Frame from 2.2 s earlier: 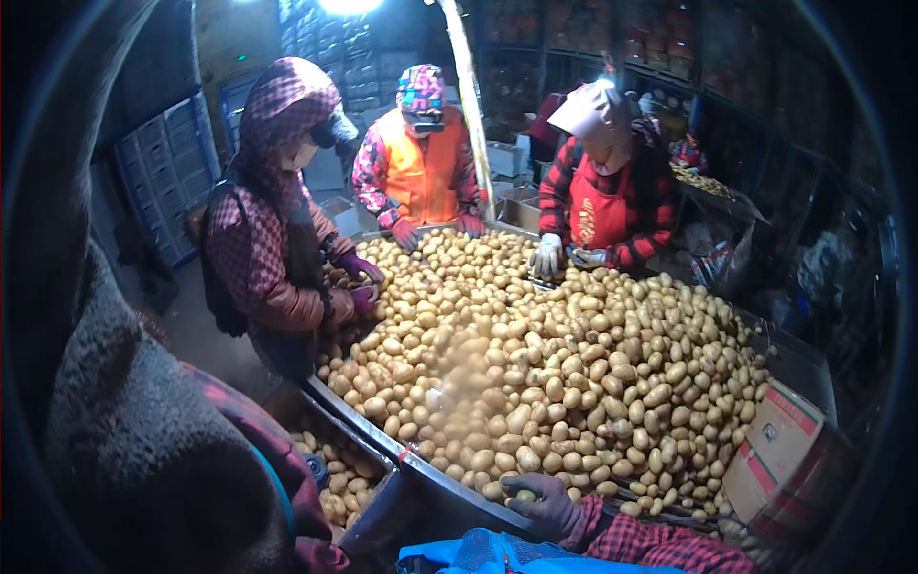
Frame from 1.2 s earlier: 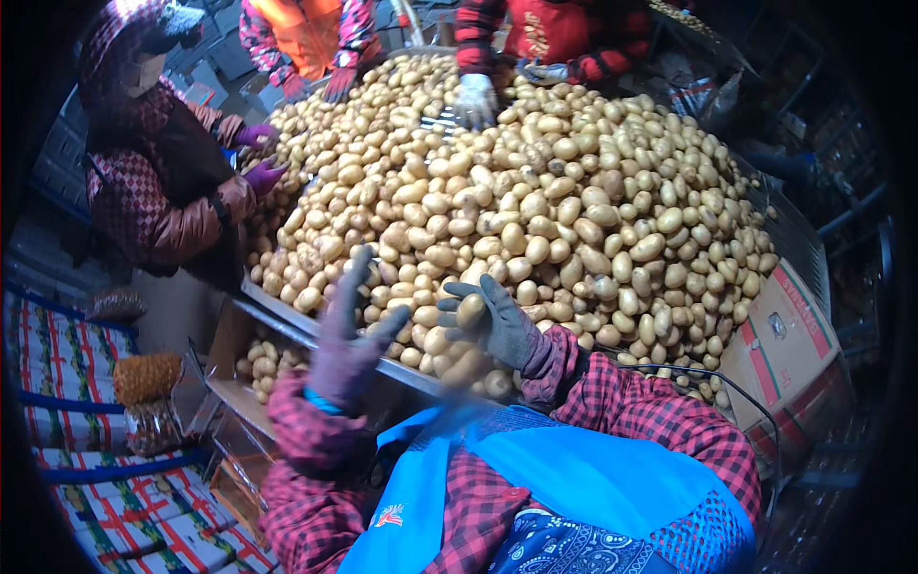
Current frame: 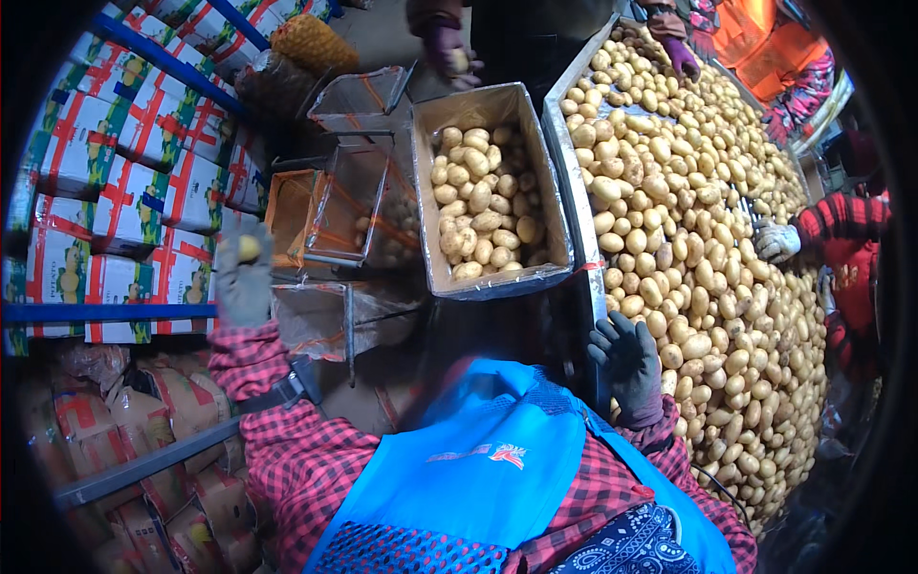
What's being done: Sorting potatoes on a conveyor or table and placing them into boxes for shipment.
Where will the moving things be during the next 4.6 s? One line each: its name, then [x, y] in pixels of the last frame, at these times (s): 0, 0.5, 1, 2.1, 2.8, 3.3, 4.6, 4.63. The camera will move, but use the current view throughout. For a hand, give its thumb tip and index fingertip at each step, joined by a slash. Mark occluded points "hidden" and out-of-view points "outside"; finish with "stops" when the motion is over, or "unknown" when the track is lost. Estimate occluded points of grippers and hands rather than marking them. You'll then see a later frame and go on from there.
gray and purple work glove: [244, 284] [503, 306] [660, 372] [758, 459] [698, 428] hidden [661, 413] [661, 414]
blue rubber glove: hidden hidden hidden [772, 427] [672, 395] hidden [653, 382] [654, 384]
left hand: [231, 246]/[244, 221] [489, 262]/[537, 261] [703, 364]/[727, 340] [689, 463]/[714, 436] unknown
right hand: [645, 322]/[610, 315] [626, 322]/[608, 294] [727, 332]/[705, 331] [771, 482]/[770, 470] [746, 444]/[745, 432] [720, 436]/[725, 424] [698, 410]/[700, 397] [699, 410]/[701, 397]

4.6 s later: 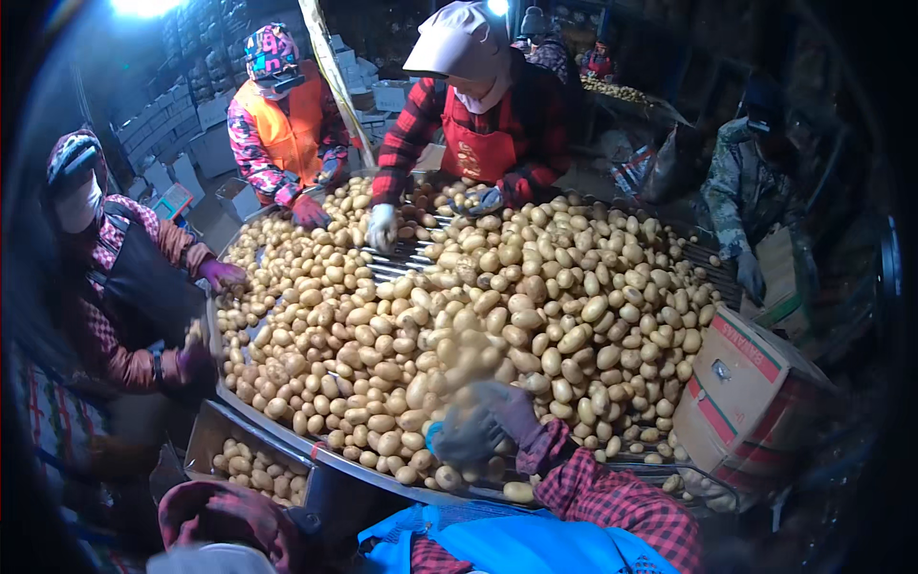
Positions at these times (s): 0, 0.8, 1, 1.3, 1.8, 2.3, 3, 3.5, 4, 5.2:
gray and purple work glove: [468, 435] [468, 443] [469, 428] [468, 436] [455, 442] [454, 453] [445, 423] [449, 425] [447, 427] [430, 402]
blue rubber glove: [433, 436] [435, 439] [435, 426] [435, 435] [420, 437] [421, 444] [400, 430] [403, 432] [404, 435] [376, 410]
left hand: [460, 102]/[474, 50] [154, 333]/[133, 279] [179, 325]/[160, 272] [213, 346]/[196, 294] [220, 434]/[194, 397] [243, 446]/[218, 414] [287, 476]/[275, 452] [307, 546]/[292, 505] [478, 419]/[481, 397] [381, 432]/[379, 417]
right hand: [482, 395]/[474, 388] [483, 400]/[477, 394] [486, 387]/[479, 386] [481, 390]/[473, 387] [464, 396]/[458, 391] [455, 413]/[448, 403] [482, 372]/[464, 372] [477, 385]/[461, 383] [478, 381]/[462, 380] [472, 353]/[452, 355]

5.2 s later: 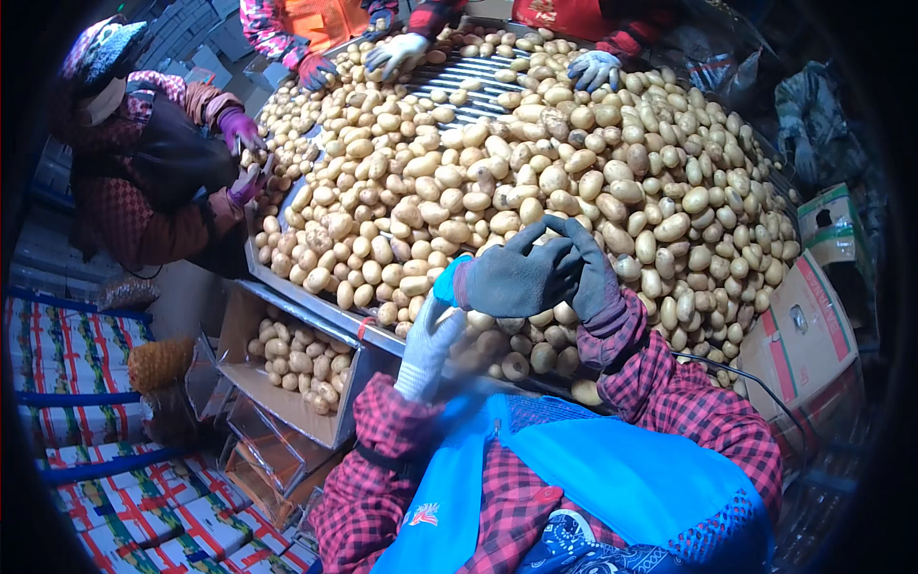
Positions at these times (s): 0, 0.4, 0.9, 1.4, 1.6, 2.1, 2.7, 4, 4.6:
gray and purple work glove: [516, 278] [487, 287] [495, 277] [514, 352] [499, 353] [466, 334] [427, 311] [426, 309] [434, 309]
blue rubber glove: [450, 283] [438, 295] [457, 296] [466, 330] [456, 326] [430, 340] [400, 355] [406, 369] [418, 345]
left hand: [454, 310]/[450, 291] [451, 313]/[450, 300] [484, 346]/[483, 328] [474, 379]/[487, 353] [472, 379]/[483, 356] [448, 372]/[445, 357] [417, 328]/[431, 301] [450, 275]/[435, 262] [455, 354]/[428, 301]
right hand: [574, 226]/[546, 224] [550, 251]/[547, 241] [484, 327]/[498, 339] [477, 328]/[492, 360] [473, 327]/[479, 362] [434, 363]/[449, 365] [415, 401]/[446, 393] [432, 415]/[460, 409] [438, 395]/[456, 390]

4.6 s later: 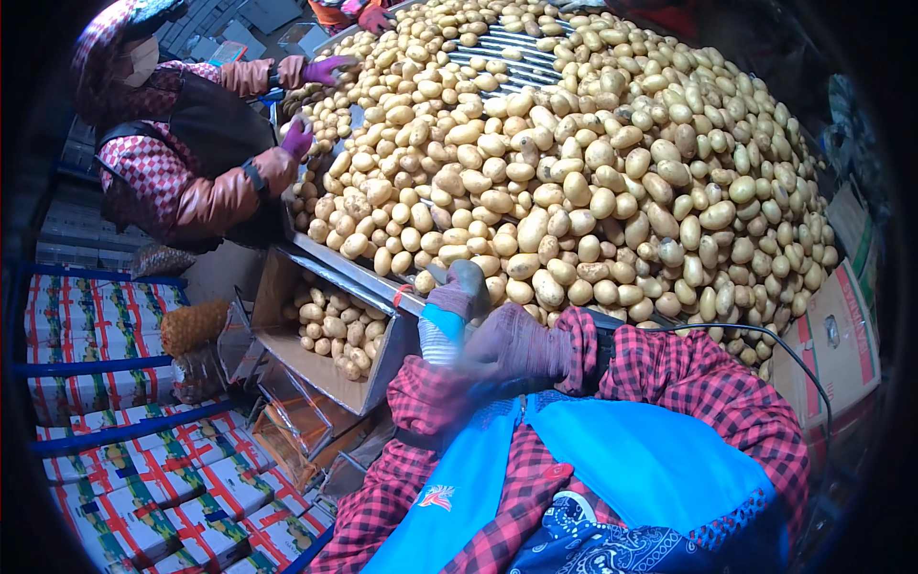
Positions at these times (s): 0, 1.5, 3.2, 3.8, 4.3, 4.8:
gray and purple work glove: [459, 287] [373, 260] [586, 274] [702, 334] stops
blue rubber glove: [443, 323] [399, 310] [499, 374] [482, 357] [485, 371] [448, 321]
left hand: [482, 331]/[455, 277] [377, 225]/[373, 211] [532, 385]/[542, 341] [493, 330]/[495, 286] [523, 364]/[530, 343] [438, 273]/[434, 249]
right hand: [462, 377]/[480, 371] [436, 361]/[453, 354] [626, 229]/[606, 244] [524, 407]/[523, 379] [530, 355]/[522, 336] [481, 389]/[479, 378]

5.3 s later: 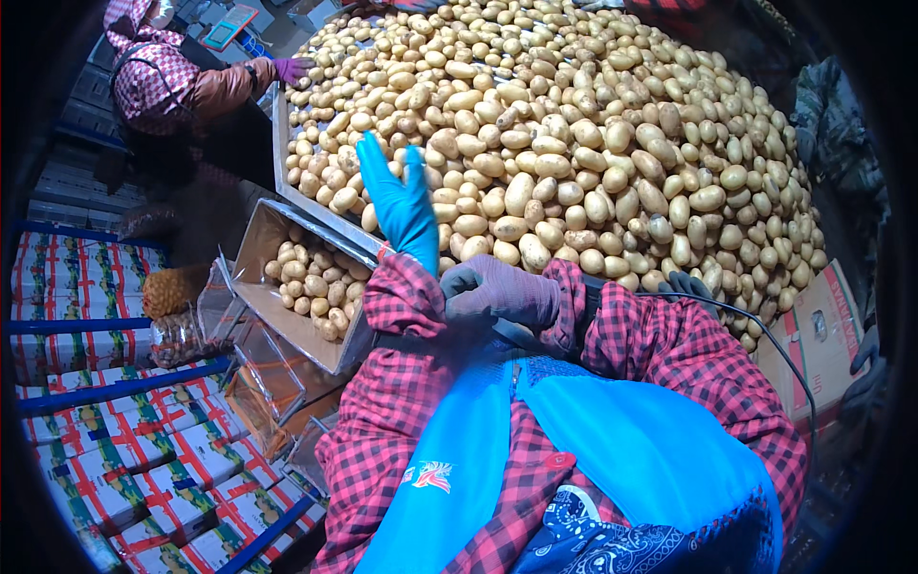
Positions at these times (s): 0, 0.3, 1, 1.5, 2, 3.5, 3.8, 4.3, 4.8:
blue rubber glove: [402, 210] [433, 245] [460, 248] [423, 238] [445, 222] [538, 215] [546, 209] [554, 178] [521, 286]
left hand: [406, 154]/[378, 136] [458, 226]/[443, 205] [471, 239]/[457, 219] [434, 239]/[417, 227] [487, 208]/[474, 165] [547, 236]/[574, 202] [535, 150]/[571, 139] [537, 134]/[554, 77] [556, 273]/[572, 251]
right hand: [447, 314]/[447, 316] [477, 294]/[477, 302] [455, 288]/[450, 297] [455, 272]/[465, 282] [472, 284]/[473, 297] [494, 260]/[496, 268] [549, 269]/[547, 282] [513, 298]/[507, 289] [702, 333]/[727, 311]

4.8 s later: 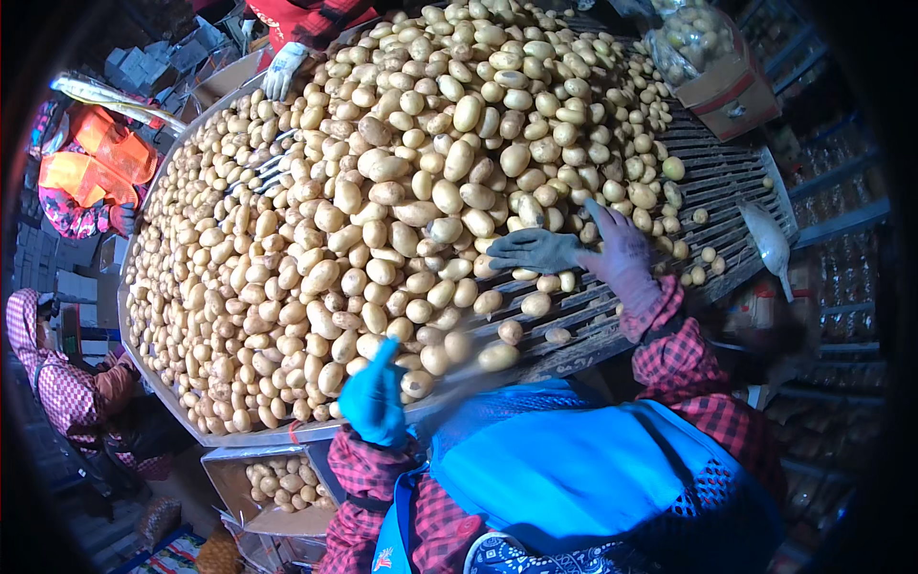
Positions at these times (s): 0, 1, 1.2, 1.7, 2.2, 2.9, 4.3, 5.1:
gray and purple work glove: [538, 251] [366, 390] [360, 380] [375, 361] [371, 381] [365, 380] [365, 345] [354, 353]
blue rubber glove: [374, 399] [344, 431] [331, 448] [364, 426] [365, 435] [345, 446] [354, 406] [346, 414]
left hand: [390, 362]/[385, 336] [350, 386]/[360, 387] [335, 401]/[345, 399] [376, 386]/[369, 376] [355, 402]/[376, 363] [344, 406]/[335, 396] [348, 366]/[357, 356] [342, 377]/[340, 372]
right hand: [568, 259]/[574, 216] [381, 409]/[387, 389] [378, 380]/[385, 384] [398, 378]/[398, 374] [402, 357]/[386, 364] [359, 357]/[372, 378] [368, 353]/[355, 319] [383, 349]/[370, 336]

